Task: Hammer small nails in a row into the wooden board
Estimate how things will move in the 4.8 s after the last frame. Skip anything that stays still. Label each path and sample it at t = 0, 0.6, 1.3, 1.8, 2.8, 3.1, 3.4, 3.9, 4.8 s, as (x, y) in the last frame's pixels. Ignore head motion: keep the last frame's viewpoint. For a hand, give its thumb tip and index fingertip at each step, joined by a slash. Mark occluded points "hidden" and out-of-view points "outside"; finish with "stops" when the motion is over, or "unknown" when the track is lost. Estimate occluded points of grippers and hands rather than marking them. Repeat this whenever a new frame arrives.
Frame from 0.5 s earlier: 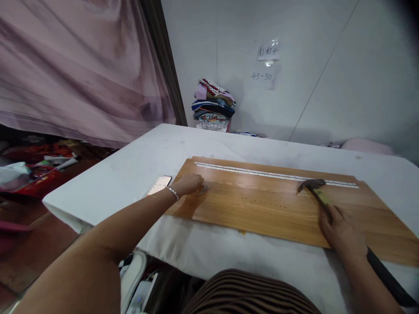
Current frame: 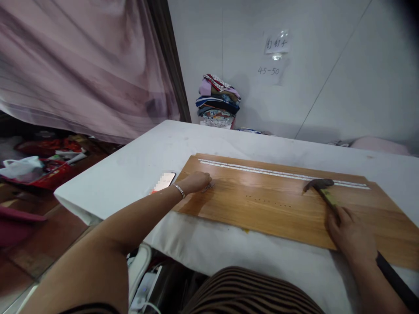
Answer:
claw hammer with yellow and black handle: (344, 222) (344, 222) (344, 222) (344, 222) (338, 216) (334, 235) (319, 231) (297, 236) (296, 235)
left hand: (206, 183)/(205, 187) (206, 183)/(205, 184) (243, 190)/(243, 191) (242, 193)/(243, 194) (243, 195)/(247, 193) (244, 195)/(247, 195) (246, 196)/(248, 198) stops
right hand: (329, 213)/(329, 205) (330, 212)/(331, 205) (330, 212)/(332, 205) (330, 212)/(331, 205) (328, 207)/(325, 202) (315, 207)/(313, 208) (304, 205)/(301, 197) (267, 207)/(268, 203) (262, 203)/(265, 206)

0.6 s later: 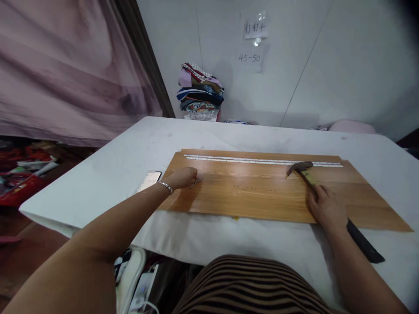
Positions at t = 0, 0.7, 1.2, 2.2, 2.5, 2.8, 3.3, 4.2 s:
claw hammer with yellow and black handle: (324, 201) (324, 201) (324, 201) (317, 194) (311, 212) (296, 211) (278, 218) (277, 216)
left hand: (194, 179)/(193, 180) (231, 181)/(230, 182) (230, 184)/(231, 185) (232, 186)/(235, 183) (232, 186)/(235, 186) (234, 186)/(236, 188) stops
right hand: (310, 192)/(311, 185) (310, 191)/(312, 185) (310, 192)/(311, 185) (308, 187)/(306, 183) (296, 189)/(295, 190) (284, 188)/(282, 181) (252, 195)/(254, 190) (247, 192)/(251, 193)

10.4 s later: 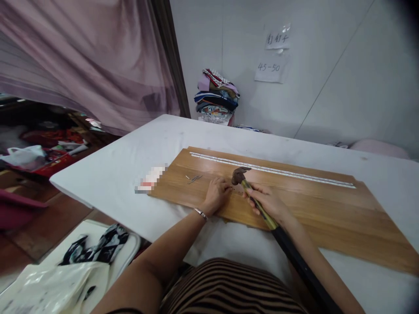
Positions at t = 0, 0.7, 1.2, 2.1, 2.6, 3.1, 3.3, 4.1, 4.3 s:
claw hammer with yellow and black handle: (270, 221) (265, 224) (263, 222) stops
left hand: (230, 188)/(231, 191) (230, 188)/(232, 190) (231, 188)/(233, 190) (232, 188)/(233, 191) (232, 188)/(232, 191) (222, 192)/(223, 190) (222, 193)/(225, 195) stops
right hand: (243, 191)/(244, 194) (238, 194)/(240, 197) stops

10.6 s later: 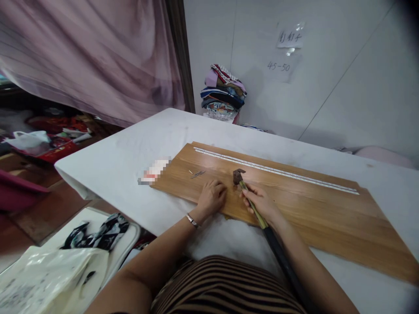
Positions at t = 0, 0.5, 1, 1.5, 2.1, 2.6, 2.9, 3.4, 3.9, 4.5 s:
claw hammer with yellow and black handle: (262, 221) (272, 208) (239, 201) (185, 205) (196, 202) (199, 198) (198, 198) (199, 197) (200, 196) (199, 193)
left hand: (224, 190)/(227, 191) (268, 184)/(268, 183) (265, 189)/(261, 185) (219, 186)/(213, 188) (223, 184)/(224, 185) (224, 182)/(225, 184) (224, 183)/(224, 185) stops
right hand: (238, 191)/(239, 192) (266, 175)/(265, 171) (260, 178)/(254, 167) (282, 176)/(277, 174) (287, 181)/(282, 180) (287, 181)/(282, 179) (286, 181)/(281, 179) stops

